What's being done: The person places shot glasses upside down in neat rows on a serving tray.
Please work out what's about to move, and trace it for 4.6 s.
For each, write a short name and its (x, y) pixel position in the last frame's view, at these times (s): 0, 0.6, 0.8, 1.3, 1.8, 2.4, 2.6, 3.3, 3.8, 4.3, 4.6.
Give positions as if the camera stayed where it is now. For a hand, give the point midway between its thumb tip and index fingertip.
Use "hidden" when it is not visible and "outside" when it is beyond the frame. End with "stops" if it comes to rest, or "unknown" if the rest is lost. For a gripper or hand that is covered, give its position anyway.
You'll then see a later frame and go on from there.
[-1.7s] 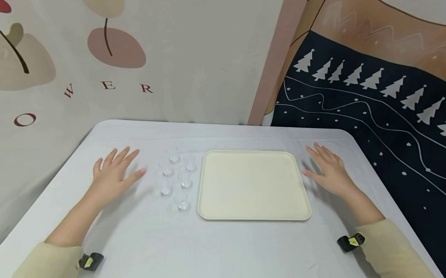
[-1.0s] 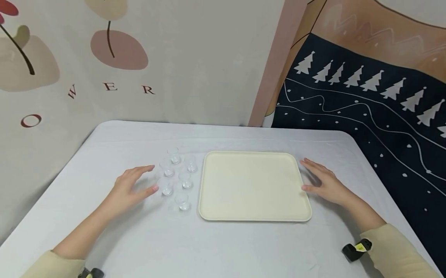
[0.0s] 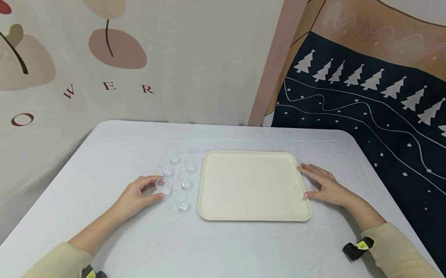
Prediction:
clear shot glass: (164, 187) (164, 187) (161, 186) (157, 184) (159, 178) (179, 179) (189, 178) (224, 176) (249, 180) (259, 177) (261, 177)
left hand: (156, 188) (159, 192) (157, 191) (153, 187) (155, 183) (175, 185) (183, 185) (217, 183) (238, 183) (250, 175) (255, 171)

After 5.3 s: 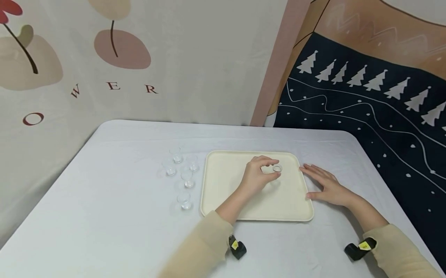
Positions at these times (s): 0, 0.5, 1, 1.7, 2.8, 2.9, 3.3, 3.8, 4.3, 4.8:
clear shot glass: (276, 173) (289, 174) stops
left hand: (274, 168) (289, 168) (292, 171) (288, 168) (254, 173) (247, 176) (218, 183) (187, 189) (179, 195) (180, 203)

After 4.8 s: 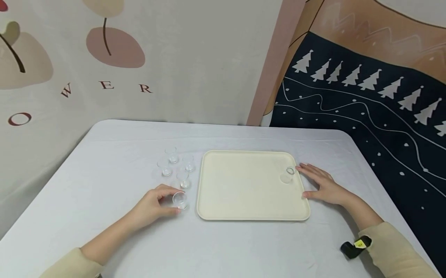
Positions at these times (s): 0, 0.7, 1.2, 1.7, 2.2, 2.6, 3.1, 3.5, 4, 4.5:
clear shot glass: (180, 201) (180, 201) (184, 194) (206, 181) (222, 178) (229, 176) (249, 173) (263, 171) (272, 173) (273, 175)
left hand: (176, 204) (176, 206) (181, 201) (197, 187) (211, 176) (224, 171) (246, 169) (260, 167) (270, 168) (271, 171)

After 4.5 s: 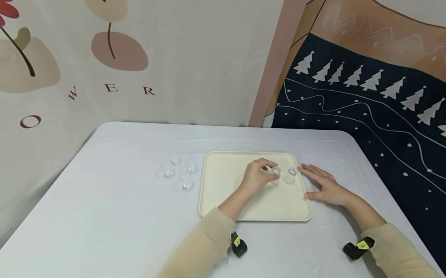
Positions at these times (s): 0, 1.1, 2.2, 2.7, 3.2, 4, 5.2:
clear shot glass: (186, 181) (186, 181) (186, 181) (186, 181) (185, 180) (185, 179) (197, 181)
left hand: (273, 171) (253, 170) (190, 176) (179, 177) (179, 181) (181, 185) (193, 176)

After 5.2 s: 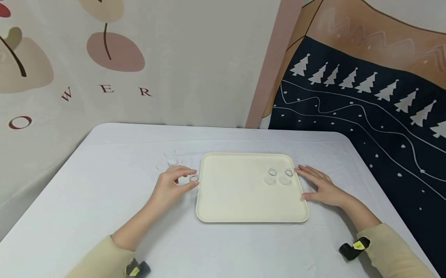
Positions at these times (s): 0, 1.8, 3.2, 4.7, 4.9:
clear shot glass: (194, 182) (255, 176) stops
left hand: (190, 178) (254, 171) (222, 165) (154, 167) (154, 167)

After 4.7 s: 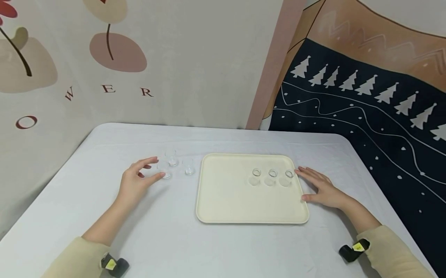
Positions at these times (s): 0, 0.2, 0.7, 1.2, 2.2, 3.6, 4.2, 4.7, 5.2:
clear shot glass: (164, 171) (164, 171) (164, 170) (164, 170) (162, 167) (203, 167) (229, 172) (238, 175) (240, 177)
left hand: (154, 166) (155, 167) (156, 172) (159, 174) (158, 171) (193, 165) (225, 167) (235, 169) (237, 172)

